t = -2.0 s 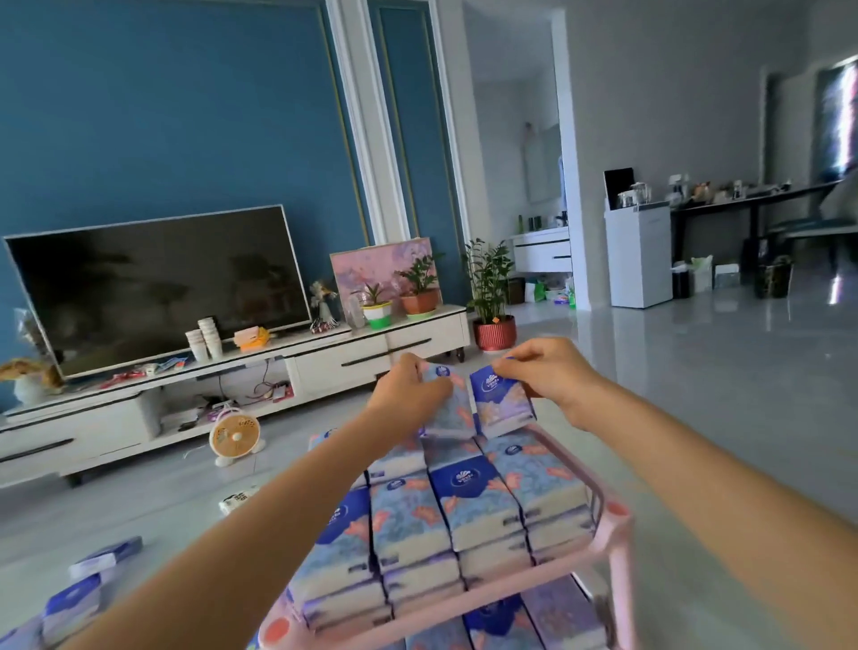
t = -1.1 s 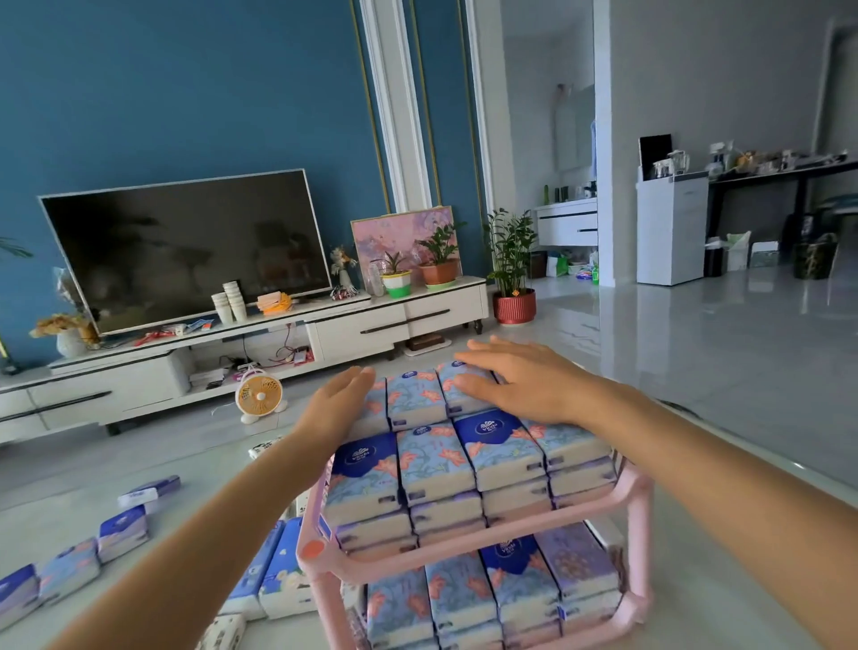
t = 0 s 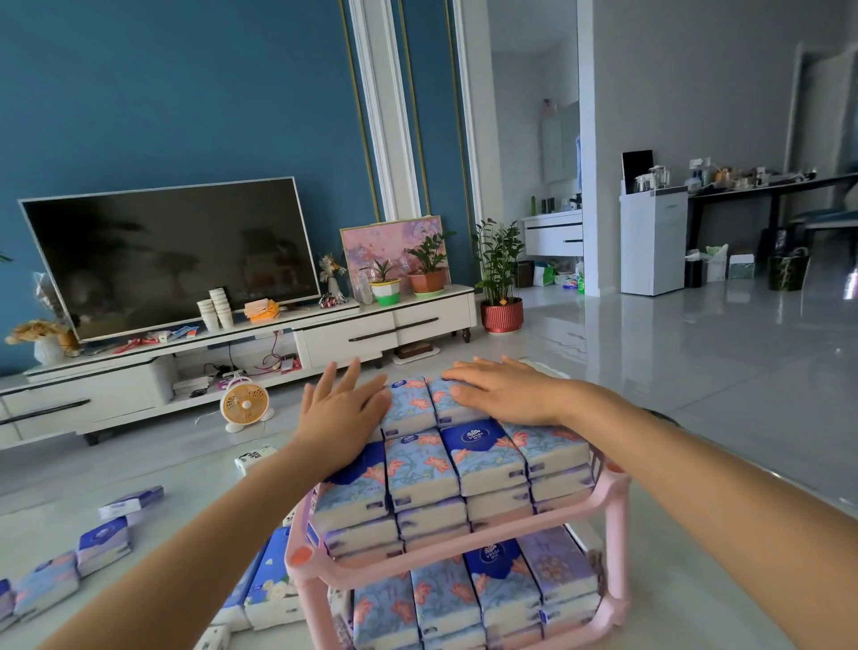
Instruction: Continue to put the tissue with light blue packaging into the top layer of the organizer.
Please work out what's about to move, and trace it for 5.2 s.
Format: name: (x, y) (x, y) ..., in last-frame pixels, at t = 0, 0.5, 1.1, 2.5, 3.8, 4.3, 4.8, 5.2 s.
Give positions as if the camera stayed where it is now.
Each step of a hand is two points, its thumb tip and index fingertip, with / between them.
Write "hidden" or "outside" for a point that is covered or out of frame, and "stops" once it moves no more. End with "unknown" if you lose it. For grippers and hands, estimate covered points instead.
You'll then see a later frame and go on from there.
blue and purple tissue pack: (5, 603) (5, 603) (5, 603) outside (323, 469) (338, 465) (347, 462) (347, 462)
light blue floral tissue pack: (47, 584) (47, 584) (47, 584) (22, 607) (416, 454) (410, 445) stops
left hand: (388, 384)/(388, 363) (422, 412)/(403, 370) (176, 477)/(198, 471) (5, 623)/outside (366, 540)/(329, 427) (355, 501)/(341, 443) (252, 486)/(257, 453) outside
right hand: (448, 386)/(436, 371) (450, 388)/(438, 367) (230, 451)/(197, 421) (3, 649)/(0, 577) (406, 480)/(385, 432) (400, 462)/(387, 436) (294, 455)/(266, 442) outside

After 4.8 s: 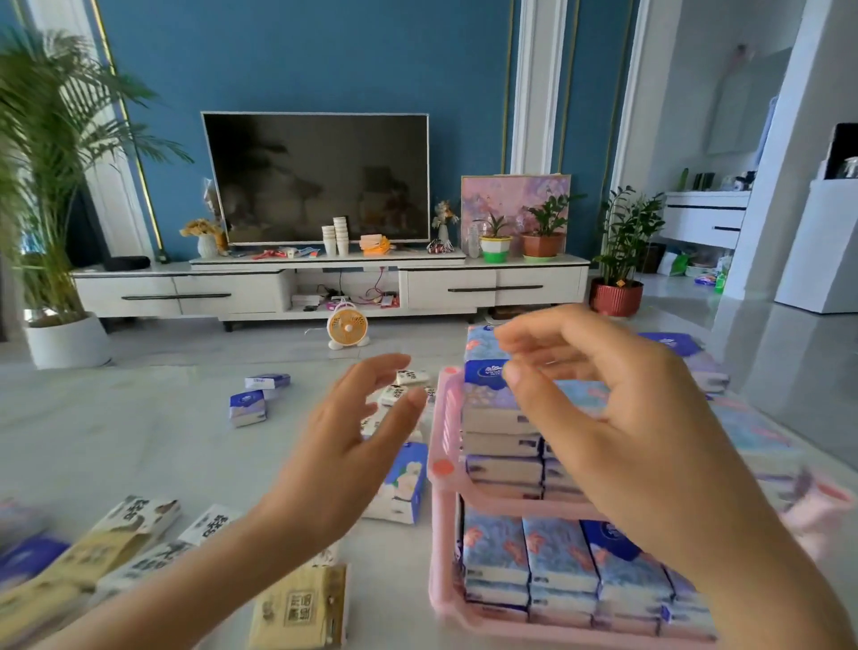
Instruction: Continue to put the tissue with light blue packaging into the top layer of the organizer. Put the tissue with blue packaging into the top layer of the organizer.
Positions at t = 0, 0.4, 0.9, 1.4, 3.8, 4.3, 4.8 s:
light blue tissue pack with navy top: (27, 560) (27, 560) (27, 560) (35, 572) (653, 400) stops
blue and purple tissue pack: (248, 407) (248, 407) (248, 407) (248, 407) (740, 405) stops
left hand: (428, 386)/(423, 358) (200, 555)/(233, 531) outside/(103, 569) outside/(75, 521) (590, 324)/(528, 284) unknown
right hand: (504, 362)/(476, 341) (324, 524)/(299, 507) (217, 590)/(237, 583) (120, 490)/(112, 477) (794, 418)/(745, 372) (768, 419)/(736, 379) (690, 422)/(648, 402)

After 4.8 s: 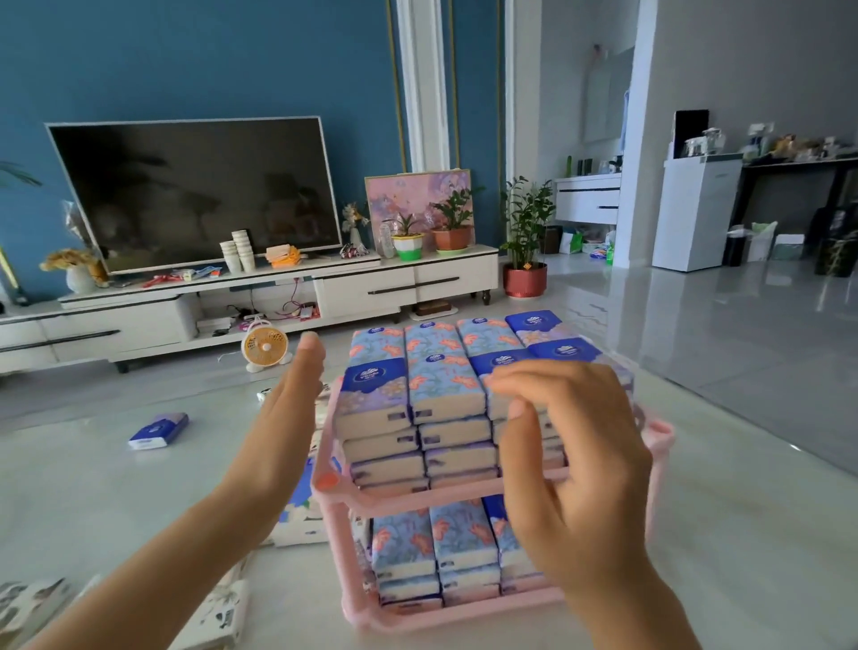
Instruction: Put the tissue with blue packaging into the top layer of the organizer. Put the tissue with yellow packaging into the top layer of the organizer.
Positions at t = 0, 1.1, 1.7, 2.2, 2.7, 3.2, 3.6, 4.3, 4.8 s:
yellow tissue pack: outside outside outside outside outside (361, 316) (374, 328) (386, 334) (386, 334)
yellow tissue pack: hidden outside outside outside (168, 536) (434, 302) (436, 320) stops
left hand: (300, 324)/(326, 330) outside outside outside outside/(55, 479) (383, 335)/(386, 294) (387, 346)/(400, 304) (353, 286)/(355, 288) outside
right hand: (519, 395)/(490, 383) outside outside outside outside/(163, 432) (430, 334)/(422, 296) (423, 345)/(417, 295) (412, 312)/(415, 258) outside

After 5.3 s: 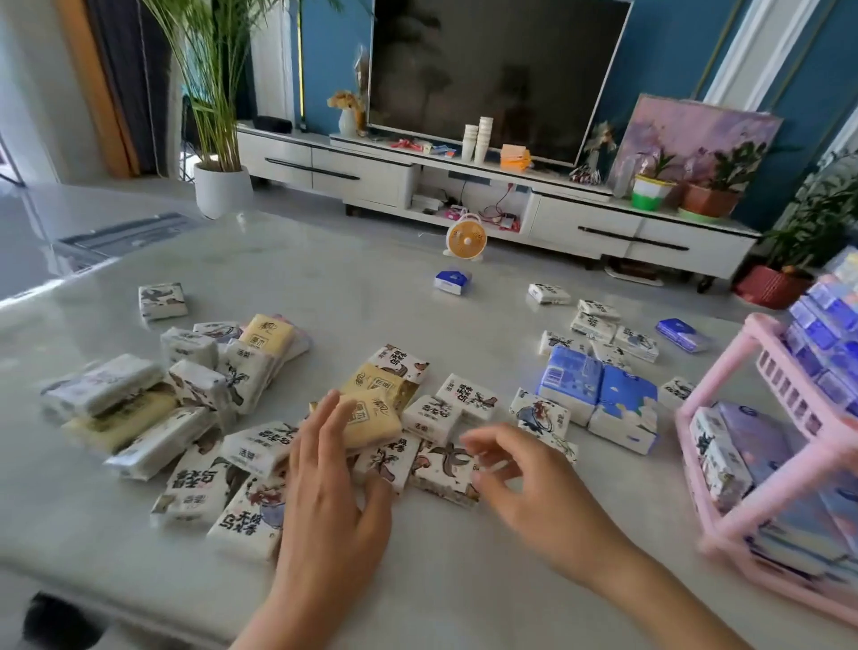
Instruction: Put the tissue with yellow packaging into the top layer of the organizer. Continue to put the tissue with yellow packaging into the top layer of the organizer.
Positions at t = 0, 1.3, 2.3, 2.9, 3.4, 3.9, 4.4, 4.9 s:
light blue floral tissue pack: (295, 342) (295, 342) (382, 303) (518, 257) outside outside outside outside
blue and purple tissue pack: (452, 281) (452, 281) (430, 297) (580, 291) outside outside outside outside
yellow tissue pack: (362, 418) (374, 438) stops
left hand: (375, 472)/(360, 398) (284, 285)/(249, 302) (390, 311)/(379, 276) (529, 312)/(533, 205) outside outside outside outside
right hand: (466, 464)/(449, 440) (406, 333)/(394, 314) (416, 296)/(442, 282) (607, 231)/(562, 279) outside outside outside outside

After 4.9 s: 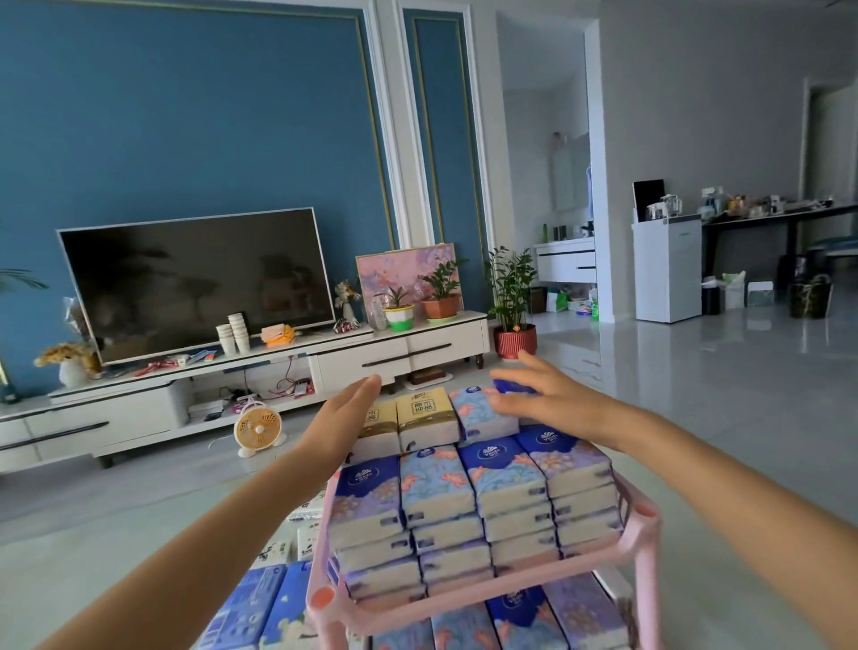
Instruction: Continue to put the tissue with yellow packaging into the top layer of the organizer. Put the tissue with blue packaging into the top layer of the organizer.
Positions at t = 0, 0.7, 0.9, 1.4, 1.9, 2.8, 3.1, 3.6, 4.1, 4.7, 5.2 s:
yellow tissue pack: (375, 426) (373, 426) (372, 426) (372, 427) (352, 439) stops
blue and purple tissue pack: (519, 395) (528, 396) (529, 396) (526, 399) (551, 381) stops
left hand: (383, 374)/(380, 373) (387, 389)/(378, 384) (375, 382)/(370, 397) (376, 382)/(374, 403) (326, 367)/(331, 384) (210, 648)/(237, 593) outside/(247, 609) outside/(306, 596) outside/(356, 552) outside/(421, 533) (230, 527)/(234, 503)
right hand: (484, 397)/(481, 365) (520, 340)/(496, 344) (529, 364)/(518, 375) (521, 380)/(519, 364) (508, 344)/(503, 320) outside outside/(257, 645) outside/(296, 634) (370, 632)/(335, 586) (455, 606)/(400, 553) (348, 481)/(357, 459)

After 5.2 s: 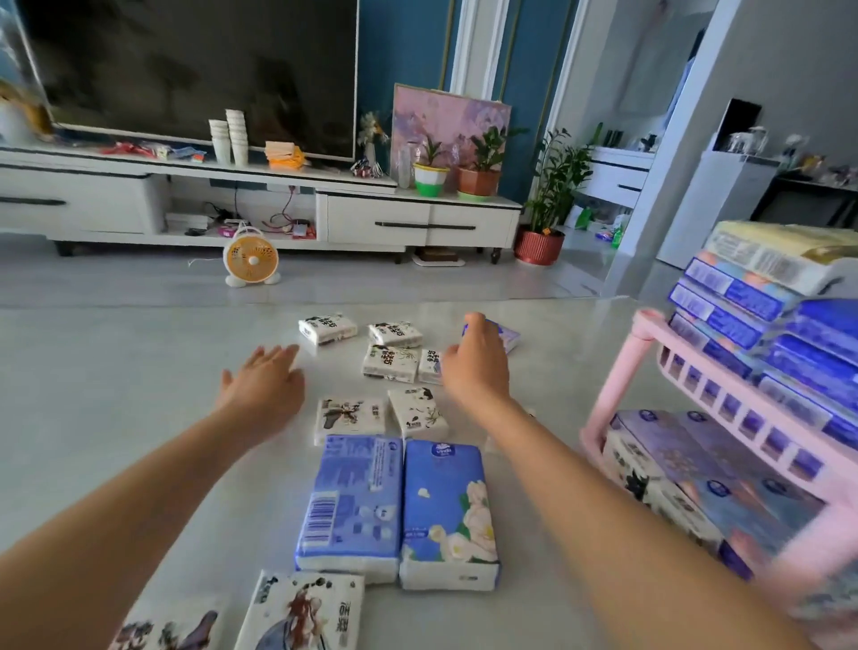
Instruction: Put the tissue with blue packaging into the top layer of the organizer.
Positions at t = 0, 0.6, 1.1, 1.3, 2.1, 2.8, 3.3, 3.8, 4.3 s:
blue and purple tissue pack: (499, 335) (463, 352) outside outside hidden outside outside outside outside
left hand: (294, 367)/(293, 336) (282, 383)/(279, 356) (89, 532)/(127, 507) outside outside outside outside outside outside
right hand: (458, 347)/(467, 322) (465, 359)/(460, 355) outside/(380, 532) outside unknown

